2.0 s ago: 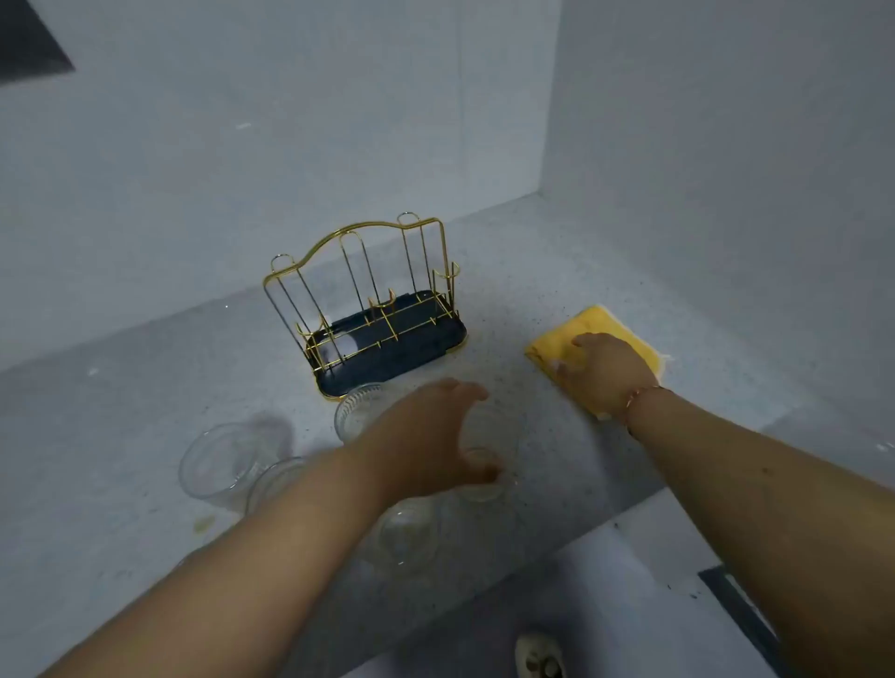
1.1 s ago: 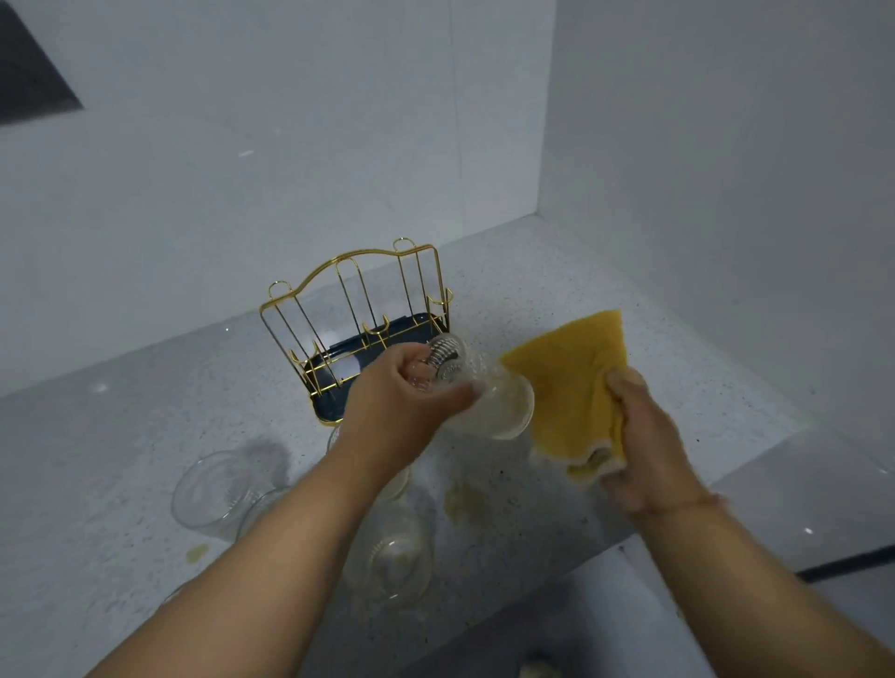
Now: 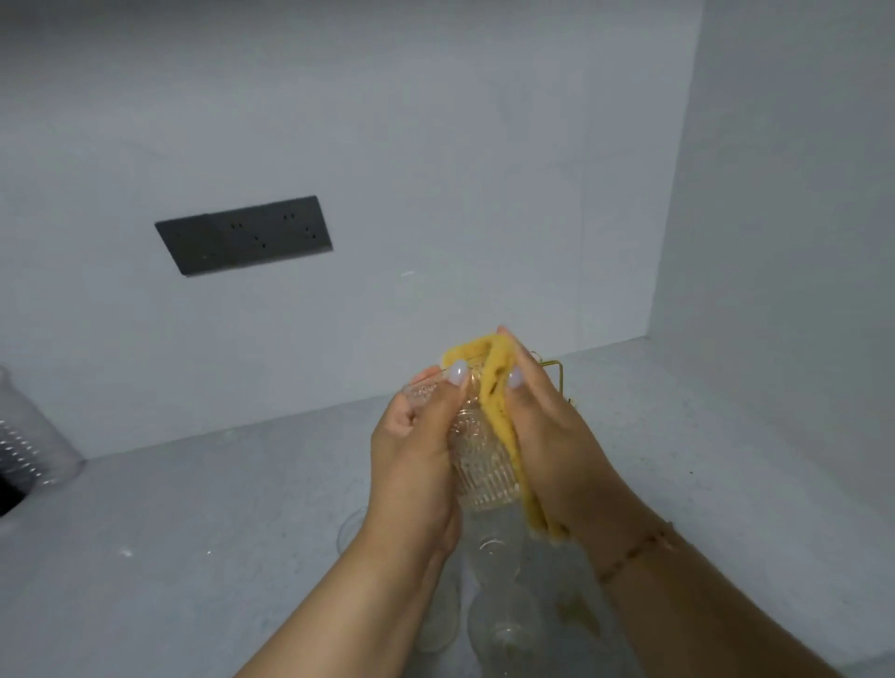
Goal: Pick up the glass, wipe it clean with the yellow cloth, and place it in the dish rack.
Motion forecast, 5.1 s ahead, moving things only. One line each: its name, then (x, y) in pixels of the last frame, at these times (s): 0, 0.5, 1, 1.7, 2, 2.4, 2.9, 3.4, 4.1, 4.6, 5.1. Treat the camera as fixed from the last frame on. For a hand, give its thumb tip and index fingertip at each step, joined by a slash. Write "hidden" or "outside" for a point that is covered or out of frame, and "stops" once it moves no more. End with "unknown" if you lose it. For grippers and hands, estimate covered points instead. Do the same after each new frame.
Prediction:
yellow cloth: (503, 412) (472, 406) (475, 416) (434, 403) (448, 424) (460, 430) (403, 432) (394, 438) (447, 443) (432, 445) (442, 462)
clear embossed glass: (473, 440) (438, 413) (423, 420) (371, 403) (380, 418) (347, 397) (363, 467) (357, 469) (440, 430) (425, 439) (444, 453)
left hand: (476, 365)/(469, 371) (403, 326)/(428, 338) (364, 336)/(430, 346) (458, 420)/(399, 338) (431, 395)/(412, 356) (365, 372)/(366, 338) (393, 463)/(417, 424) (376, 464)/(444, 430) (382, 363)/(452, 440) (415, 416)/(407, 389) (432, 410)/(441, 421)
right hand: (507, 361)/(491, 321) (460, 367)/(458, 305) (475, 345)/(430, 348) (445, 347)/(409, 330) (444, 358)/(400, 370) (488, 356)/(446, 388) (401, 476)/(394, 430) (438, 492)/(409, 397) (450, 514)/(466, 470) (452, 570)/(367, 442) (466, 591)/(407, 484)

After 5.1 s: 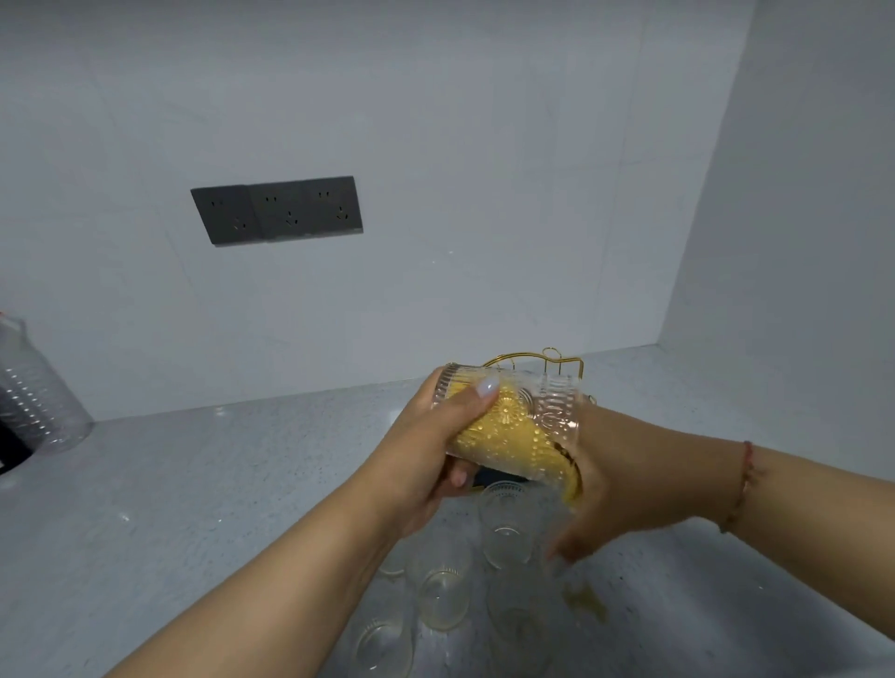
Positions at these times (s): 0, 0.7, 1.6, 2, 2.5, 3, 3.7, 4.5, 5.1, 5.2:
yellow cloth: (512, 433) (533, 444) (549, 415) (538, 403) (545, 408) (544, 388) (539, 386) (551, 403) (541, 371) (543, 385)
clear embossed glass: (509, 426) (518, 438) (513, 425) (519, 421) (539, 424) (524, 425) (529, 428) (485, 392) (500, 442) (497, 446)
left hand: (502, 384)/(497, 399) (526, 424)/(494, 377) (505, 474)/(480, 386) (550, 475)/(510, 415) (595, 489)/(528, 420) (524, 422)/(590, 451) (559, 441)/(562, 421) (530, 410)/(515, 373) (527, 460)/(533, 414) (518, 457)/(538, 431)
right hand: (528, 557)/(475, 453) (557, 505)/(474, 441) (575, 354)/(557, 441) (527, 352)/(559, 398) (530, 352)/(559, 390) (530, 349)/(557, 381) (497, 352)/(544, 378) (568, 385)/(507, 387) (572, 382)/(538, 365) (561, 397)/(523, 394)

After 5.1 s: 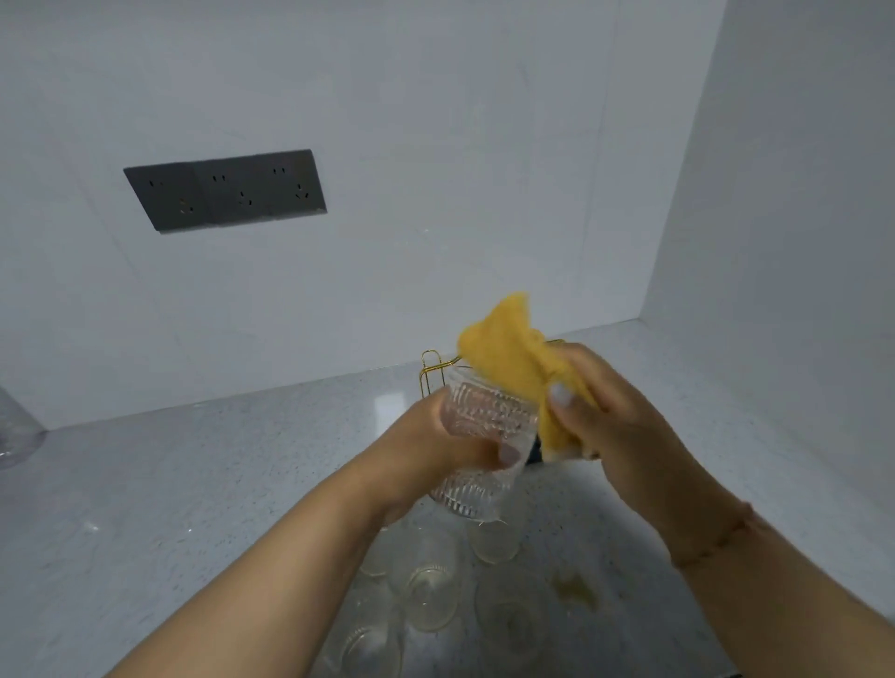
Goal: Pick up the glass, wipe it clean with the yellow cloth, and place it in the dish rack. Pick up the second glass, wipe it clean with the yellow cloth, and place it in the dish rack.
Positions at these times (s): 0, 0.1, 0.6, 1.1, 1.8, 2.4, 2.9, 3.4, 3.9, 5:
yellow cloth: (524, 370) (527, 386) (544, 369) (563, 358) (568, 376) (573, 392) (607, 426) (631, 474) (629, 512) (619, 440)
clear embossed glass: (482, 445) (479, 449) (495, 403) (402, 301) (436, 350) (438, 372) stops
clear embossed glass: (496, 534) (496, 534) (496, 534) (496, 534) (496, 534) (496, 534) (496, 534) (495, 521) (542, 468) (544, 449)
left hand: (513, 466)/(517, 411) (502, 465)/(523, 430) (502, 415)/(479, 398) (407, 284)/(367, 275) (454, 335)/(419, 324) (455, 356)/(424, 335) (510, 455)/(470, 414) (531, 526)/(478, 463) (555, 466)/(514, 448) (569, 389)/(547, 387)
right hand: (560, 384)/(521, 362) (549, 403)/(505, 393) (530, 344)/(541, 382) (599, 303)/(569, 348) (619, 337)/(571, 359) (617, 351)/(575, 368) (648, 382)/(607, 390) (662, 438)/(630, 433) (659, 487)/(616, 484) (623, 396)/(569, 427)

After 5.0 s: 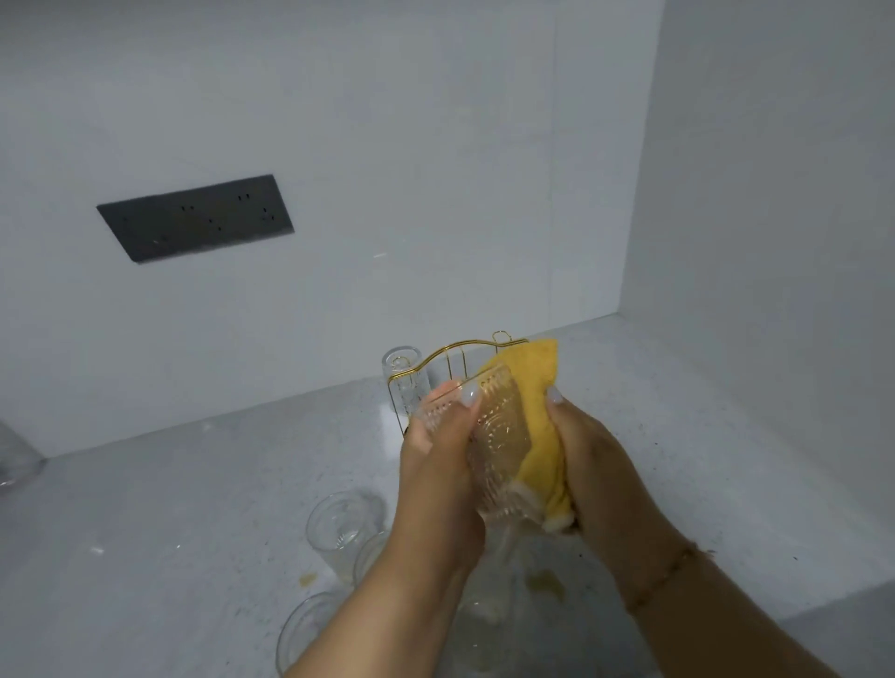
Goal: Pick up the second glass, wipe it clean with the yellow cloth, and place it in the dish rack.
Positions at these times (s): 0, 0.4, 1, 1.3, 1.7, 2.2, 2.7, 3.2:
yellow cloth: (538, 431) (538, 424) (547, 409) (517, 393) (537, 398) (529, 400) (497, 420) (485, 359)
clear embossed glass: (484, 445) (492, 447) (487, 425) (465, 402) (494, 408) (473, 425) (443, 398) (454, 445)
left hand: (481, 386)/(480, 385) (471, 378)/(479, 375) (542, 380)/(515, 329) (514, 382)/(462, 336) (474, 362)/(462, 346) (462, 374)/(507, 358) (458, 363)/(479, 362) (466, 427)/(475, 414)
right hand: (538, 389)/(495, 421) (537, 379)/(476, 402) (547, 375)/(482, 379) (517, 380)/(492, 375) (555, 358)/(508, 352) (534, 341)/(468, 349) (486, 398)/(456, 388) (484, 340)/(491, 333)

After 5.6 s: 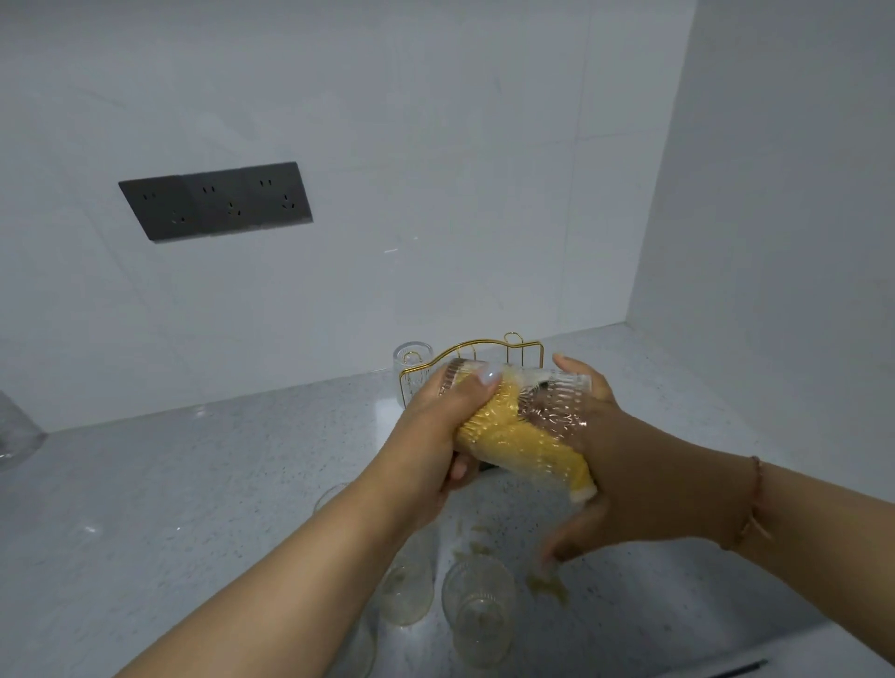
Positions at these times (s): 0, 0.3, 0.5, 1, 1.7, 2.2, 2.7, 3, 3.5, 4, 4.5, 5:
yellow cloth: hidden (545, 415) (512, 425) (552, 428) (562, 425) (541, 406) (542, 402) (557, 363) (524, 380) (511, 369) (554, 375) (538, 436)
clear embossed glass: (517, 424) (533, 414) (516, 413) (541, 426) (509, 428) (518, 419) (539, 416) (544, 405) (529, 420) (510, 419) (479, 386) (486, 368)
left hand: (503, 371)/(503, 396) (530, 422)/(505, 356) (505, 342)/(516, 388) (548, 453)/(510, 370) (481, 486)/(484, 388) (545, 482)/(514, 410) (587, 477)/(522, 393) (565, 447)/(597, 417) (578, 443)/(542, 404) (547, 435)/(536, 399) (517, 395)/(503, 356) (524, 402)/(480, 331)

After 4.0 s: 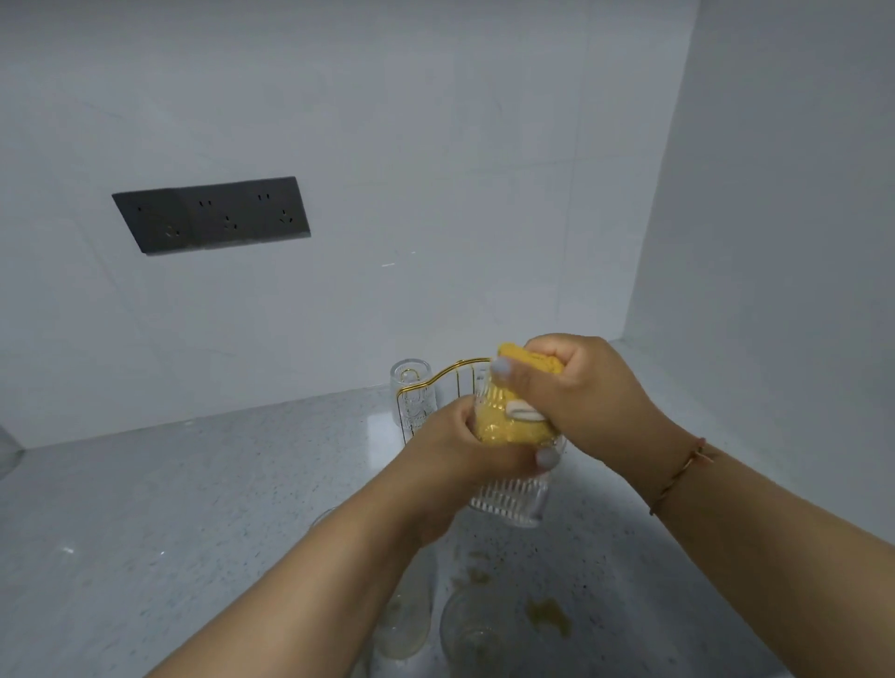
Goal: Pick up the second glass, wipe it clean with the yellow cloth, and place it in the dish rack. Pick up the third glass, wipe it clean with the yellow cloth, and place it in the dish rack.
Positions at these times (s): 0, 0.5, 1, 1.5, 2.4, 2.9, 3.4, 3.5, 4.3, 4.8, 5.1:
yellow cloth: (517, 397) (565, 407) (543, 464) (570, 387) (548, 410) (590, 379) (597, 379) (599, 382) (610, 390) (586, 432) (602, 502)
clear embossed glass: (515, 447) (483, 414) (490, 395) (500, 437) (498, 464) (490, 347) (463, 329) (465, 347) (462, 388) stops
left hand: (555, 467)/(541, 426) (524, 424)/(506, 380) (530, 430)/(485, 356) (542, 455)/(493, 388) (518, 455)/(535, 449) (491, 341)/(462, 321) (485, 303)/(450, 292) (487, 323)/(452, 313) (478, 347)/(446, 344) (460, 367)/(444, 346) (494, 614)/(473, 510)
right hand: (481, 354)/(523, 389) (562, 423)/(538, 424) (572, 426)/(527, 419) (622, 376)/(578, 437) (520, 398)/(550, 434) (617, 320)/(602, 364) (635, 337)/(610, 391) (636, 338)/(610, 393) (648, 347)/(609, 385) (621, 385)/(587, 400) (633, 463)/(613, 484)

